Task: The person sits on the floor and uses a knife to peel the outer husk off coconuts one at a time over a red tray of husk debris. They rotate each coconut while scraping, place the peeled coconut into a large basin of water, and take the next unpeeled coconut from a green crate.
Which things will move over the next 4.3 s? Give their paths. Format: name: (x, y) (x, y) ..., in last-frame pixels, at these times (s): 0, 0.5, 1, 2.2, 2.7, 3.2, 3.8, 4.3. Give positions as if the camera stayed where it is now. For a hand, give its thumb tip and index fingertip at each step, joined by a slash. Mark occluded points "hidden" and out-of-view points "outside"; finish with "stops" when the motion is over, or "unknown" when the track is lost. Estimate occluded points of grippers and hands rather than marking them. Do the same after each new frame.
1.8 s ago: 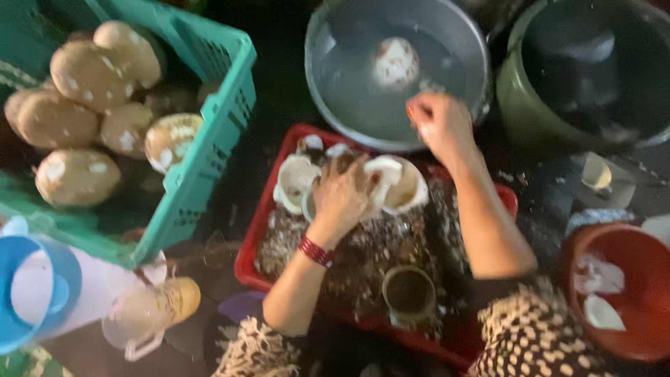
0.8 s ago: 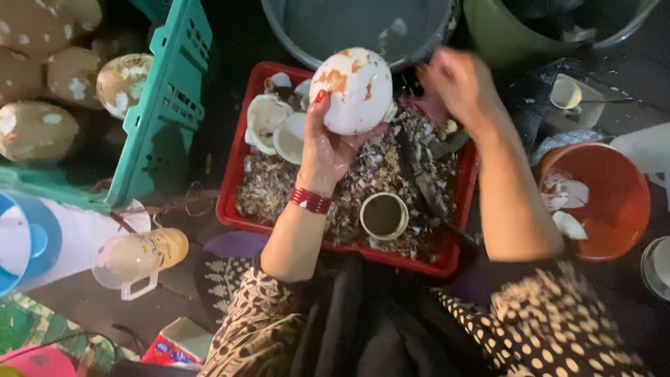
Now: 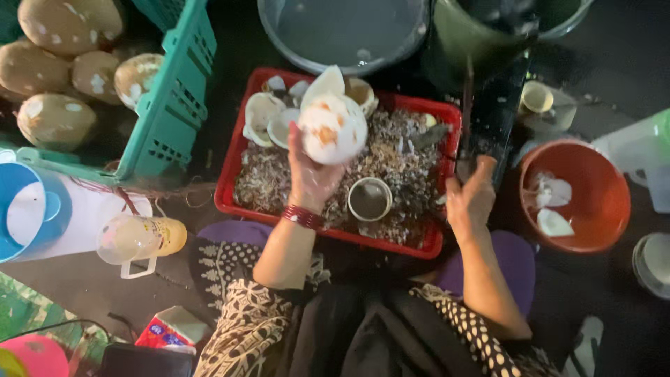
white peeled coconut: (332, 130) (346, 135) (341, 138) outside outside (59, 112) (337, 122) (340, 122)
large dark-bladed knife: (465, 120) (399, 133) (360, 152) (173, 96) (188, 95) (225, 83) (347, 121) (366, 142)
left hand: (293, 125)/(324, 107) (310, 126)/(336, 112) (302, 120)/(345, 116) outside outside (6, 157)/(39, 105) (300, 116)/(329, 98) (304, 119)/(324, 104)
right hand: (453, 172)/(476, 157) (410, 190)/(405, 184) (385, 185)/(381, 173) (227, 114)/(225, 133) (245, 123)/(245, 137) (285, 150)/(280, 147) (360, 170)/(357, 182) (377, 159)/(381, 156)

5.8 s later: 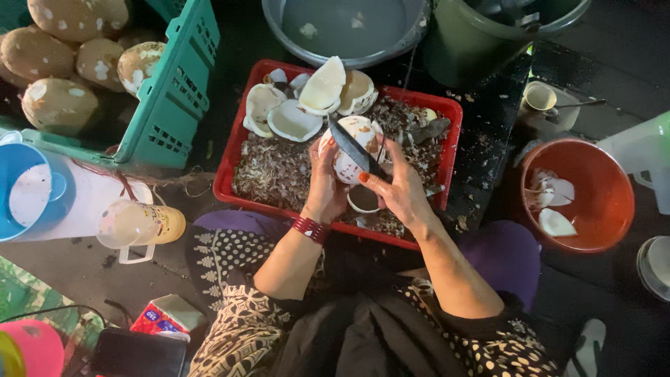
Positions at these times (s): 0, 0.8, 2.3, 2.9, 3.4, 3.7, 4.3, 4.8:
white peeled coconut: (354, 149) (354, 149) (358, 158) (360, 160) (339, 149) (364, 158) (404, 167) (539, 142)
large dark-bladed knife: (358, 152) hidden hidden hidden hidden (417, 174) stops
left hand: (333, 144)/(331, 135) (350, 151)/(326, 136) (370, 176)/(348, 131) (360, 181)/(351, 135) (329, 152)/(329, 116) (330, 133)/(341, 122) (340, 175)/(354, 147) (456, 173)/(440, 121)
right hand: (360, 175)/(379, 136) (381, 145)/(381, 137) (370, 174)/(354, 144) (377, 167)/(356, 149) (451, 129)/(434, 106) (373, 164)/(395, 137) (409, 176)/(411, 146) (544, 151)/(531, 137)

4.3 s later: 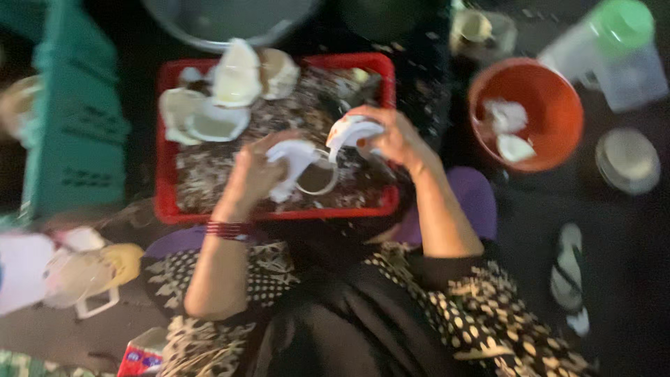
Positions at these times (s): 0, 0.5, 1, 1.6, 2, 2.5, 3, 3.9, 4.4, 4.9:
white peeled coconut: (348, 136) (474, 73) (513, 113) stops
left hand: (286, 162)/(291, 130) (398, 128)/(370, 78) (268, 89)/(246, 63) outside outside (4, 54)/outside outside outside outside (17, 61)/outside
right hand: (355, 143)/(348, 112) (480, 80)/(466, 69) (431, 55)/(415, 51) (18, 63)/outside outside outside outside (15, 95)/outside outside (24, 13)/outside

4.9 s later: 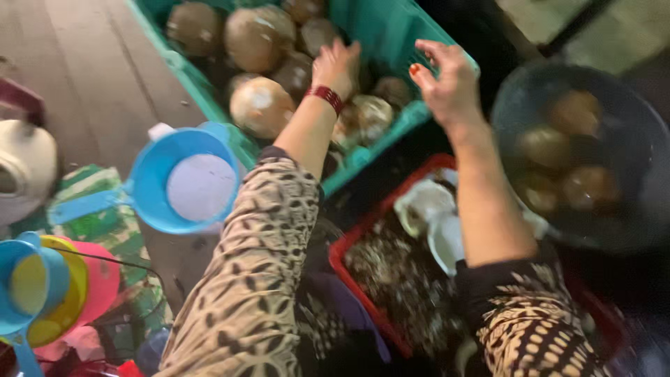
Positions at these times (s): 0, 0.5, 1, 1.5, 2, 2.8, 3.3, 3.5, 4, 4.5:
large dark-bladed knife: outside outside outside outside outside outside (539, 350) (524, 375) outside outside
brown coconut: (591, 188) (591, 188) (591, 188) (591, 188) outside hidden hidden hidden hidden hidden
tan coconut: (544, 147) (544, 147) (544, 147) (544, 147) (544, 147) (519, 338) outside outside outside (488, 372)
dark brown coconut: (354, 75) (358, 78) (505, 66) (514, 165) hidden hidden hidden hidden hidden hidden
left hand: (354, 62)/(365, 37) (361, 93)/(365, 57) (507, 93)/(501, 24) (514, 166)/(501, 158) (508, 139)/(507, 141) (506, 348)/(524, 287) outside/(507, 334) outside/(506, 343) outside/(499, 337) outside/(492, 332)
right hand: (414, 67)/(420, 40) (389, 88)/(401, 60) (522, 101)/(555, 57) (527, 216)/(526, 214) (563, 158)/(612, 117) (562, 315)/(552, 297) (518, 351)/(533, 332) (507, 362)/(527, 335) outside/(520, 363) (466, 376)/(503, 358)

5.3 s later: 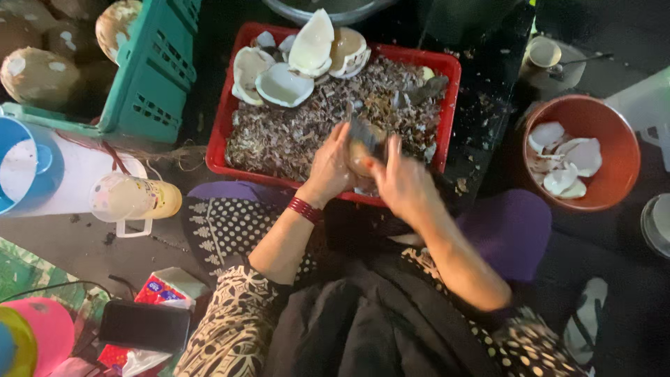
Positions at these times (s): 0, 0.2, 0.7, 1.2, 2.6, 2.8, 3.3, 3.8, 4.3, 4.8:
large dark-bladed knife: (365, 136) (384, 125) (404, 168) (361, 159) (409, 94) (417, 100) (416, 88) stops
small black-handled peeler: hidden hidden hidden hidden hidden hidden (390, 139) (374, 115) (376, 119) (378, 124)
left hand: (373, 179)/(357, 120) (374, 182)/(361, 123) (375, 181)/(360, 125) (373, 175)/(355, 120) (377, 182)/(345, 122) (366, 180)/(355, 123) (372, 181)/(358, 124) (380, 178)/(363, 129) (377, 170)/(362, 127) (376, 164)/(366, 119)
right hand: (372, 161)/(395, 136) (386, 149)/(403, 123) (390, 134)/(385, 140) (364, 178)/(391, 134) (420, 149)/(420, 135) (412, 168)/(411, 146) (392, 128)/(379, 125) (376, 132)/(364, 132) (369, 145)/(370, 135) (380, 144)/(376, 136)

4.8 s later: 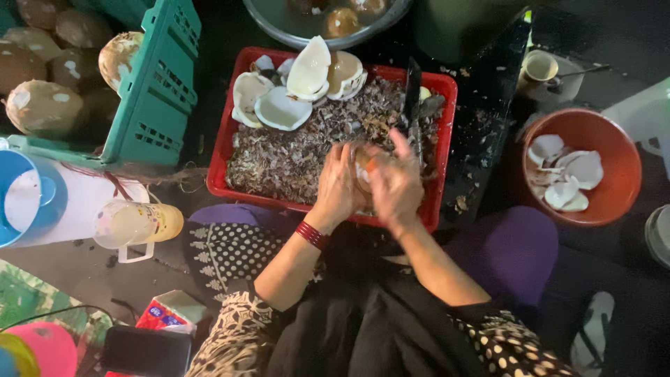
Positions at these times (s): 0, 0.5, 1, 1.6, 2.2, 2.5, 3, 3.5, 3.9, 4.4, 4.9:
small black-handled peeler: (376, 144) (379, 149) (362, 161) (342, 174) (357, 158) (364, 151) (374, 139) (389, 157) hidden hidden hidden
left hand: (376, 183)/(365, 140) (375, 196)/(357, 150) (370, 193)/(354, 145) (380, 185)/(355, 139) (377, 203)/(362, 149) (373, 186)/(361, 144) (371, 198)/(364, 150) (377, 195)/(365, 146) (374, 193)/(363, 146) (372, 199)/(361, 143) (380, 192)/(356, 134)
right hand: (379, 164)/(374, 155) (378, 155)/(370, 153) (382, 152)/(379, 148) (362, 191)/(363, 173) (376, 150)/(373, 149) (377, 158)/(380, 153) (376, 152)/(367, 158) (387, 148)/(380, 151) (376, 145)/(366, 156) (379, 155)/(375, 155) (379, 161)/(378, 172)

